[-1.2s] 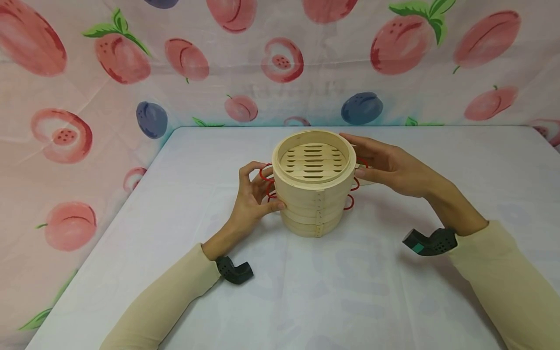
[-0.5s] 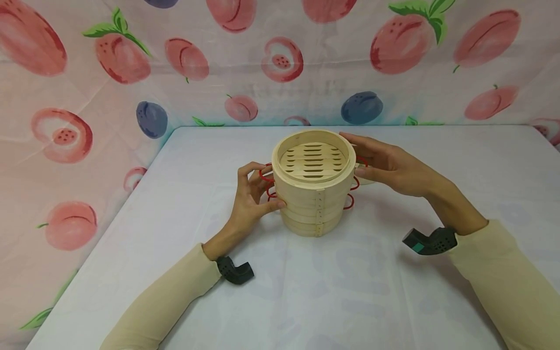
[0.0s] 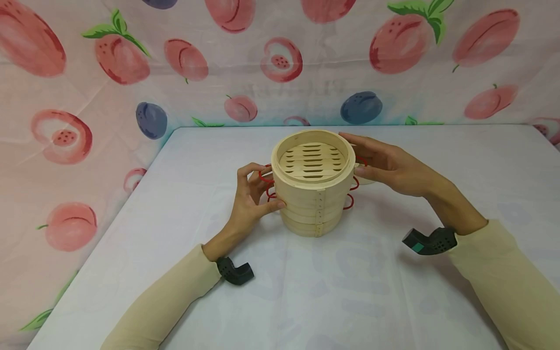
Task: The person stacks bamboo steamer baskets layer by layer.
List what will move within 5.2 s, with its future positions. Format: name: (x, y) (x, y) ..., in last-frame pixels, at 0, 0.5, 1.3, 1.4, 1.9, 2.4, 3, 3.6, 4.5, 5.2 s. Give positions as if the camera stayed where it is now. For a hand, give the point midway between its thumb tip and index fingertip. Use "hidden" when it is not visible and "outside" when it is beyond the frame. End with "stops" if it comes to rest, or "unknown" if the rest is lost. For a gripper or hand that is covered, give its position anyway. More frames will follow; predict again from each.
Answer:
round bamboo steamer lid: hidden (366, 161) (366, 161) (366, 161) (365, 160) (366, 160) (368, 159) (368, 139) (359, 107) (340, 121)
right hand: (347, 156) (355, 152) (392, 153) (388, 158) (380, 168) (379, 173) (379, 172) (385, 152) (384, 119) (369, 130)

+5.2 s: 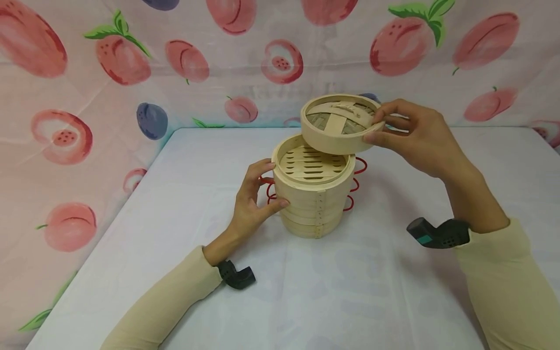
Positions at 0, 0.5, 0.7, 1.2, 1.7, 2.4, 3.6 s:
round bamboo steamer lid: (341, 122) (335, 129) (334, 130) (329, 134) (324, 137) (316, 144) (312, 148)
right hand: (370, 132) (365, 138) (364, 139) (359, 144) (355, 148) (350, 154) (349, 155)

